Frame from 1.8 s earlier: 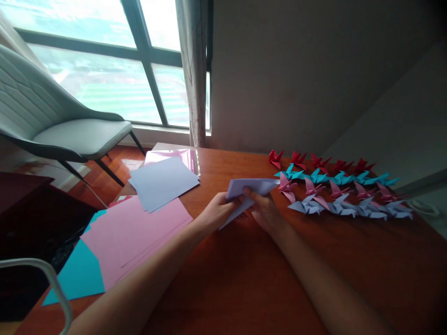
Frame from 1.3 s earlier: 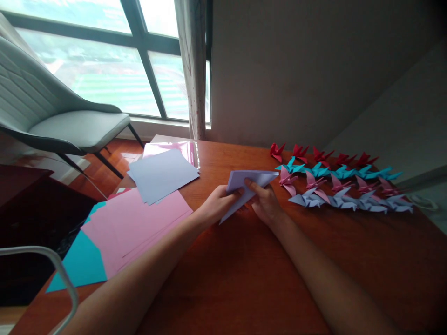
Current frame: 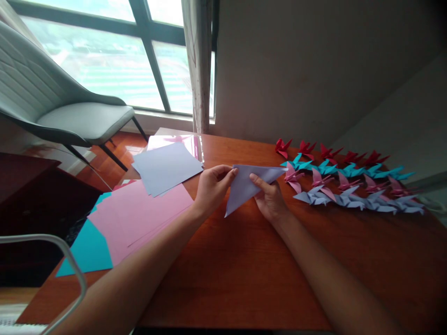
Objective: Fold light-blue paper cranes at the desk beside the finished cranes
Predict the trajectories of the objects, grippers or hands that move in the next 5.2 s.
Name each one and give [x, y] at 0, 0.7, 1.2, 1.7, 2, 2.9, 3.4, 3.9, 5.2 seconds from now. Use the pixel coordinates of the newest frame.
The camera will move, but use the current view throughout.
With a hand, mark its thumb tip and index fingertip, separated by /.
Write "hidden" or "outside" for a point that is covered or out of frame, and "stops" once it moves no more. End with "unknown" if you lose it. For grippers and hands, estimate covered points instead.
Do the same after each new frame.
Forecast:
light-blue square origami paper: [247, 183] [247, 183] [246, 183] [247, 183] [246, 184] [246, 183] [246, 184] [237, 180] [253, 201]
left hand: [241, 171]/[240, 178] [240, 171]/[241, 178] [241, 171]/[241, 178] [241, 171]/[239, 178] [241, 171]/[239, 177] [241, 171]/[240, 177] [241, 171]/[240, 177] [230, 165]/[229, 172] [242, 191]/[236, 200]
right hand: [250, 175]/[252, 170] [251, 174]/[253, 170] [251, 174]/[253, 170] [251, 175]/[253, 170] [251, 175]/[253, 170] [251, 175]/[253, 171] [250, 175]/[252, 170] [255, 173]/[249, 168] [254, 185]/[257, 189]

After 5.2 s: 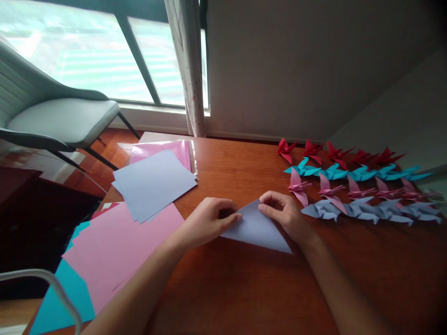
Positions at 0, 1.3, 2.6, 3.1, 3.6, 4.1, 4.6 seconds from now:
left hand: [242, 216]/[236, 226] [241, 211]/[237, 216] stops

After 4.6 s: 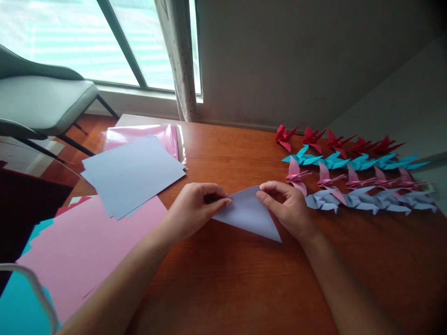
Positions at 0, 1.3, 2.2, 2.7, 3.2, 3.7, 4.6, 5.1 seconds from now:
light-blue square origami paper: [249, 213] [250, 213] [249, 221] [247, 221] [246, 219] [246, 221] [247, 213] [251, 223]
left hand: [233, 202]/[231, 207] [232, 202]/[230, 208] [224, 208]/[225, 215] [224, 210]/[222, 213] [227, 210]/[242, 206] [238, 217]/[243, 219] [247, 234]/[249, 223] [245, 234]/[248, 219]
right hand: [256, 194]/[257, 194] [256, 194]/[257, 193] [253, 199]/[254, 204] [252, 200]/[252, 205] [250, 200]/[248, 199] [251, 203]/[247, 207] [252, 231]/[251, 232] [301, 254]/[302, 263]

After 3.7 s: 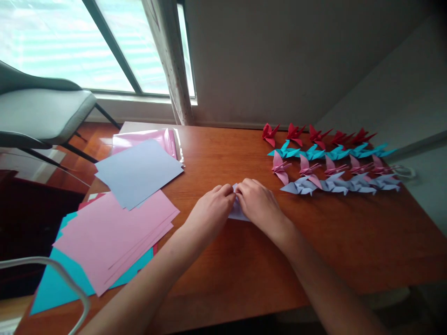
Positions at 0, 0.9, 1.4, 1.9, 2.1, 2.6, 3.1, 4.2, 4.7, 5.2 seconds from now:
left hand: [229, 204]/[234, 205] [237, 216]/[239, 208] [235, 216]/[238, 205] [238, 213]/[238, 208] [237, 214]/[238, 208] [189, 218]/[200, 198] [246, 267]/[241, 224] [246, 266]/[242, 226] [208, 248]/[200, 214] [202, 244]/[198, 216]
right hand: [240, 192]/[237, 196] [241, 214]/[241, 216] [283, 231]/[284, 237] [241, 207]/[239, 209] [241, 207]/[239, 210] [242, 208]/[239, 211] [247, 227]/[239, 216] [250, 250]/[251, 226] [251, 250]/[252, 226] [209, 255]/[211, 224]

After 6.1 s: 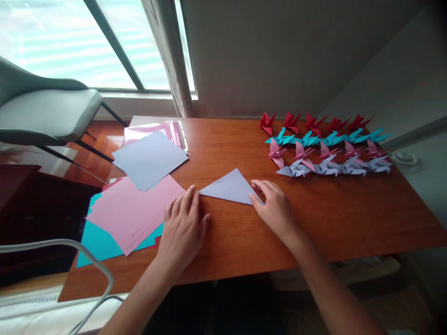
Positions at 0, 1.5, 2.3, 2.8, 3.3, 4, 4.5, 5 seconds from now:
light-blue square origami paper: [233, 188] [239, 175] [229, 163] [226, 160] stops
left hand: [207, 213]/[200, 191] [226, 165]/[225, 161] [215, 162]/[217, 159] [208, 159]/[209, 157] [205, 159]/[202, 147] [210, 161]/[210, 155] [208, 160]/[207, 152] [208, 161]/[202, 148]
right hand: [253, 193]/[250, 183] [240, 161]/[236, 155] [244, 160]/[247, 140] [248, 156]/[250, 142] [249, 157]/[246, 151] stops

